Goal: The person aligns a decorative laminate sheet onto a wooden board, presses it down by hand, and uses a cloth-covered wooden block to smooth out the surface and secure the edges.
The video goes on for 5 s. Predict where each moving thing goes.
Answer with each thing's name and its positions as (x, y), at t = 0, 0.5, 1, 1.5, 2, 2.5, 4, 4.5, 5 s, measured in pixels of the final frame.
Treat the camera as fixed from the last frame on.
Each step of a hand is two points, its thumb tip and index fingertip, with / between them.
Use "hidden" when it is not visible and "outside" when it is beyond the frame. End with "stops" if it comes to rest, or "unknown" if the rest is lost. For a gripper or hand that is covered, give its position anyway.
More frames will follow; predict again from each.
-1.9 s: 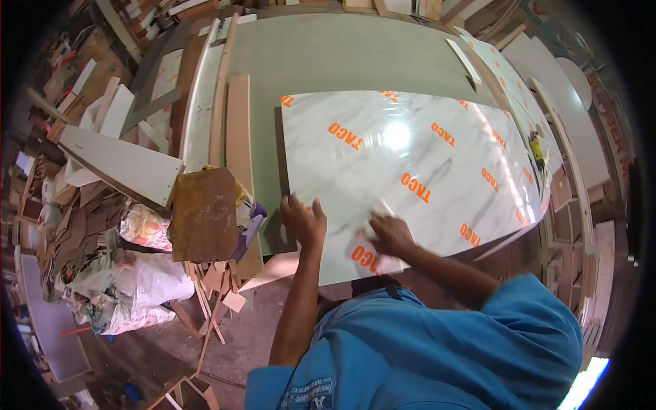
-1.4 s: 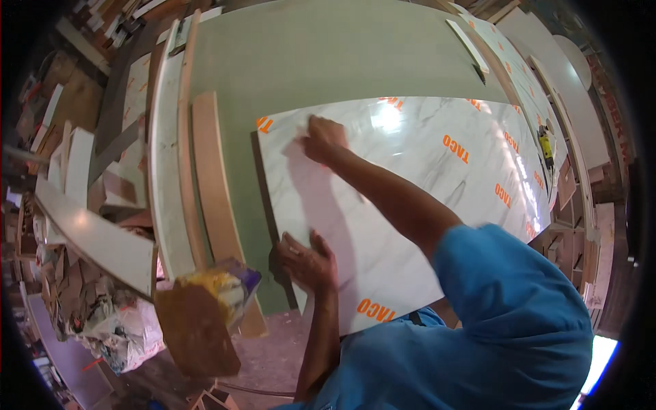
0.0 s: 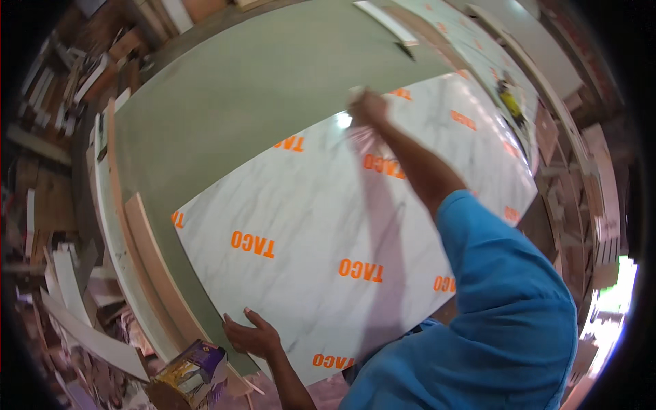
white cloth-wrapped wooden block: (360, 111) (341, 124) (443, 87) (461, 82) (511, 156) (483, 220) (465, 90) (458, 221) (441, 82)
left hand: (246, 312)/(225, 315) (294, 265)/(263, 267) (280, 280)/(255, 279) (273, 276)/(246, 278) (273, 267)/(243, 273) (278, 259)/(249, 270) (278, 272)/(251, 280) (286, 264)/(258, 275) (282, 271)/(255, 280)
right hand: (350, 108)/(360, 100) (338, 120)/(344, 109) (441, 76)/(448, 73) (462, 72)/(467, 71) (516, 154)/(520, 156) (484, 215)/(493, 208) (458, 87)/(465, 82) (453, 222)/(459, 211) (438, 85)/(444, 71)

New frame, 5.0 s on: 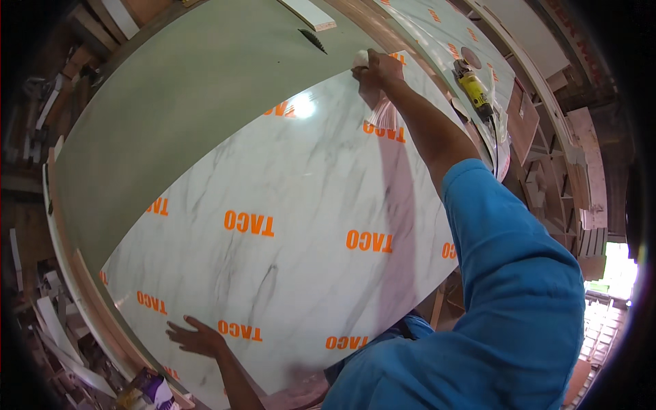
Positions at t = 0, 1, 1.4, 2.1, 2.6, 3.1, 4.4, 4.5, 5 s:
white cloth-wrapped wooden block: (365, 70) (465, 137) (403, 280) (485, 174) (434, 222) (466, 162) (483, 212) (467, 218) (321, 301)
right hand: (359, 75)/(370, 54) (458, 137)/(468, 132) (391, 283)/(406, 275) (477, 169)/(488, 167) (428, 225)/(441, 217) (454, 161)/(467, 152) (476, 203)/(488, 198) (459, 215)/(473, 209) (310, 296)/(317, 276)

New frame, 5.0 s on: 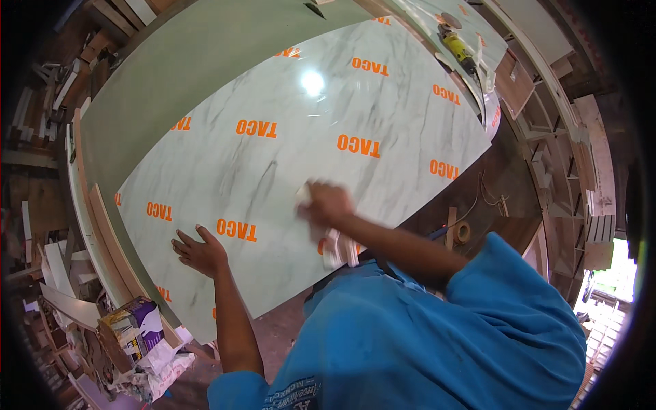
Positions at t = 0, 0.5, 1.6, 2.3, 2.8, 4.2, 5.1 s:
white cloth-wrapped wooden block: (316, 213) (380, 107) (295, 84) (355, 48) (312, 55) (175, 305) (196, 329)
left hand: (198, 229)/(176, 234) (200, 232)/(179, 237) (197, 237)/(180, 240) (195, 244)/(177, 244) (202, 234)/(181, 239) (247, 319)/(243, 315) (241, 335)/(233, 305)
right hand: (305, 206)/(312, 189) (359, 98)/(377, 91) (287, 92)/(300, 85) (346, 44)/(359, 39) (303, 53)/(319, 45) (180, 309)/(171, 301) (208, 333)/(195, 329)

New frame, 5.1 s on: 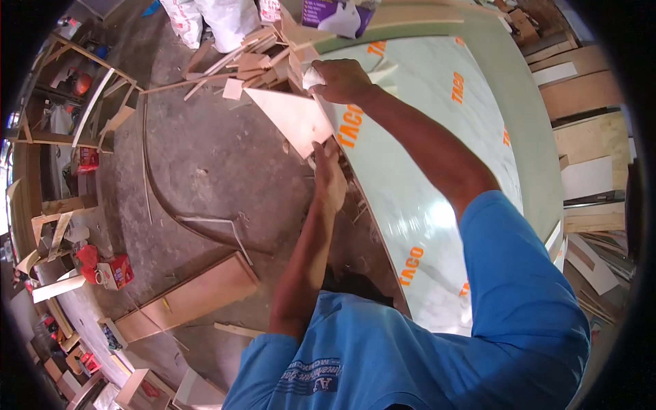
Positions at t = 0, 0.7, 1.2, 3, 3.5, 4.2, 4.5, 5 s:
white cloth-wrapped wooden block: (320, 77) (417, 301) (438, 362) (425, 291) (380, 69) (455, 49) (445, 60) (445, 78)
left hand: (313, 141)/(341, 135) (362, 250)/(385, 243) (376, 251)/(394, 237) (341, 123)/(342, 142) (351, 159)/(348, 161) (343, 165)/(347, 160) (324, 117)/(322, 119) (313, 77)/(314, 83)
right hand: (312, 91)/(318, 74) (411, 308)/(412, 300) (432, 364)/(436, 357) (415, 294)/(424, 283) (374, 71)/(387, 66) (444, 40)/(460, 42) (429, 48)/(442, 54) (434, 74)/(443, 79)

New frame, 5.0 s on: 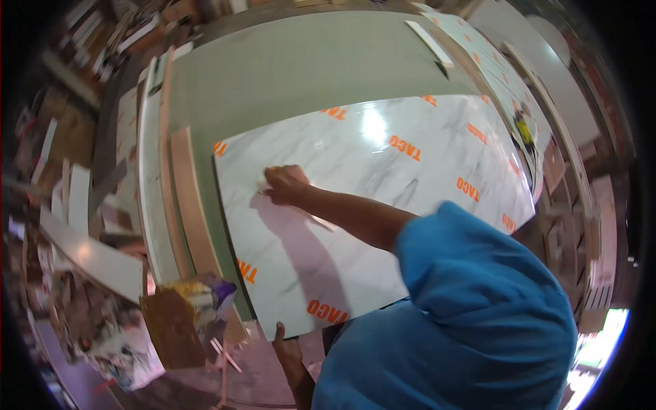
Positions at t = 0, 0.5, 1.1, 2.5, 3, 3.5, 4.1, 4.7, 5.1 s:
white cloth-wrapped wooden block: (272, 184) (352, 231) (389, 384) (426, 366) (442, 354) (425, 362) (483, 355) (487, 336) (543, 290)
left hand: (279, 325)/(277, 314) (272, 302)/(253, 289) (346, 320)/(338, 299) (462, 266)/(470, 235) (474, 243)/(490, 225) (509, 240)/(504, 238) (465, 261)/(458, 260) (496, 242)/(492, 238) (539, 208)/(536, 206)
right hand: (268, 197)/(273, 186) (343, 244)/(355, 226) (386, 382)/(390, 385) (423, 364)/(423, 365) (443, 351)/(440, 354) (426, 355)/(420, 358) (487, 351)/(483, 353) (489, 329)/(483, 333) (546, 286)/(542, 290)

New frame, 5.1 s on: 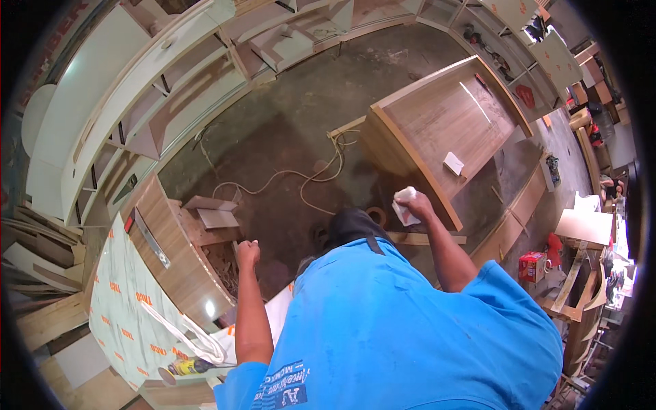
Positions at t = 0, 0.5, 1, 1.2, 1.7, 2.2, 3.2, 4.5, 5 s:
white cloth-wrapped wooden block: (405, 204) (381, 212) (320, 102) (299, 82) (366, 125) (343, 81) hidden (277, 42) (256, 56)
left hand: (258, 240)/(257, 248) (264, 267)/(262, 275) (219, 144)/(218, 145) (220, 115)/(220, 115) (228, 102)/(226, 103) outside outside (359, 9)/(360, 13) (350, 24)/(352, 24)
right hand: (399, 202)/(403, 200) (373, 215)/(381, 214) (314, 105)/(322, 105) (294, 84)/(306, 85) (358, 118)/(366, 129) (340, 74)/(344, 85) (304, 70)/(297, 78) (283, 35)/(273, 42) (264, 51)/(254, 58)

